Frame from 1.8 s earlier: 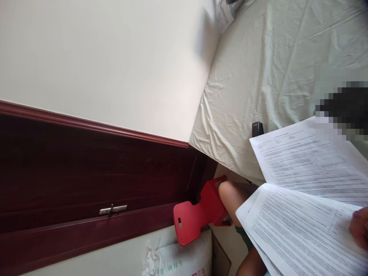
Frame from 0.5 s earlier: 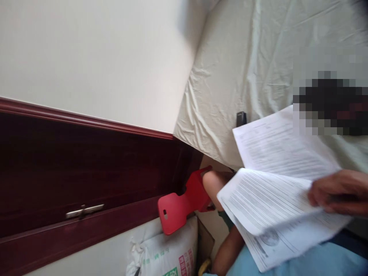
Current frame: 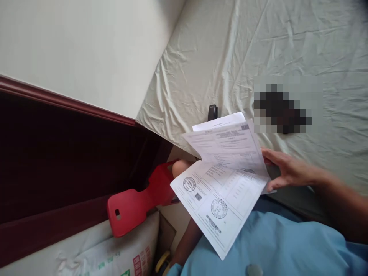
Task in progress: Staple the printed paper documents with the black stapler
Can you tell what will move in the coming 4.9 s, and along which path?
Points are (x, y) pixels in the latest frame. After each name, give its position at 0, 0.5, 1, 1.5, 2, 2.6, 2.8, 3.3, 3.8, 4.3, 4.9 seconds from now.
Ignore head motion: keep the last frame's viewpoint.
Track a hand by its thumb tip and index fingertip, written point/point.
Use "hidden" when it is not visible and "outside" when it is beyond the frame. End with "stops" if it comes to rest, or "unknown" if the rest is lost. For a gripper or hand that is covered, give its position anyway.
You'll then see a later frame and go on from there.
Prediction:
stack of printed papers: (223, 172) (240, 160) (245, 159) (246, 158) (245, 162) (251, 165) (249, 163) (250, 166) (251, 163) (247, 167) (243, 170)
right hand: (269, 187)/(251, 152) (268, 147)/(268, 135) (270, 145)/(268, 140) (269, 145)/(266, 144) (269, 142)/(272, 131) (274, 140)/(266, 140) (274, 141)/(266, 140) (272, 142)/(264, 142) (279, 138)/(270, 135) unknown

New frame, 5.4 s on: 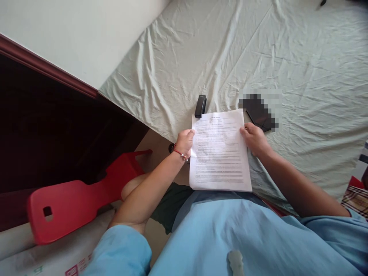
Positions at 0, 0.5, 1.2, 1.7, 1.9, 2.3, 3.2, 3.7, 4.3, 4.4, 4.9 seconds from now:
stack of printed papers: (220, 152) (219, 153) (220, 158) (213, 149) (212, 142) (214, 143) (210, 134) stops
black stapler: (201, 106) (201, 105) (203, 97) stops
left hand: (199, 129)/(198, 133) (197, 130)/(200, 132) (199, 135)/(198, 139) (185, 139)/(187, 139) (186, 138)/(188, 137) (198, 147)/(200, 146) (196, 141)/(196, 139) (196, 138)/(197, 136) (191, 136)/(195, 137) stops
right hand: (239, 127)/(239, 128) (212, 120)/(195, 110) (217, 119)/(208, 107) (234, 135)/(231, 136) (234, 128)/(232, 136) (237, 127)/(236, 133) stops

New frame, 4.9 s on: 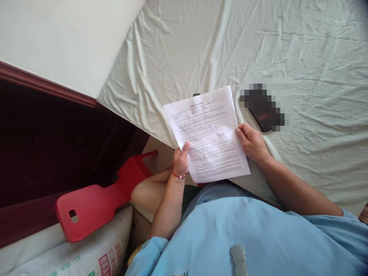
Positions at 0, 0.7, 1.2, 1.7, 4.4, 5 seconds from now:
stack of printed papers: (208, 136) (208, 136) (209, 135) (209, 136) (220, 148) (221, 142)
right hand: (236, 129)/(237, 135) (236, 129)/(237, 135) (237, 129)/(238, 134) (236, 130)/(237, 135) (230, 135)/(235, 138) (237, 134)/(242, 136)

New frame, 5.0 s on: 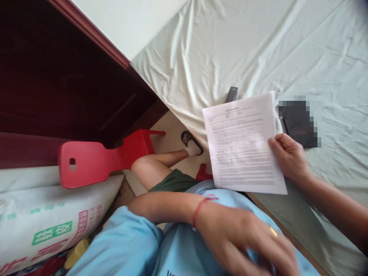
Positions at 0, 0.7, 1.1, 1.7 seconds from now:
stack of printed papers: (244, 143) (241, 155) (241, 159) (241, 159)
left hand: outside (219, 154)/(223, 153) (223, 153)/(225, 156) (226, 160)/(225, 154)
right hand: (267, 140)/(269, 144) (268, 151)/(265, 156) (267, 141)/(266, 141) (271, 140)/(272, 144)

